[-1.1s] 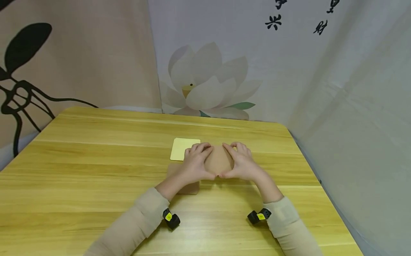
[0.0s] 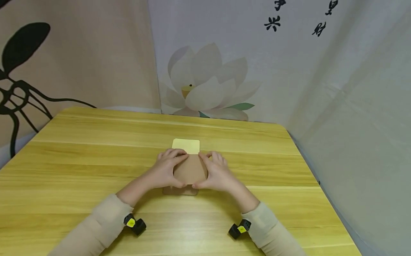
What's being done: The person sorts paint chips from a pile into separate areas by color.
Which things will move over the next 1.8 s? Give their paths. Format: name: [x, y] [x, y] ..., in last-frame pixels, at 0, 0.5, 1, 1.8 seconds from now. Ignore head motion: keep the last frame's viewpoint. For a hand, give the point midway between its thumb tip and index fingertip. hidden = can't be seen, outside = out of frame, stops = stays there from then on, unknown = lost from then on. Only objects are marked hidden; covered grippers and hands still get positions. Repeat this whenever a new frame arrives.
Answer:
brown paint chip: [191, 169] [184, 175] [182, 177] [181, 179]
left hand: [185, 169] [178, 174] [176, 177] [175, 179]
right hand: [192, 168] [186, 174] [184, 177] [184, 179]

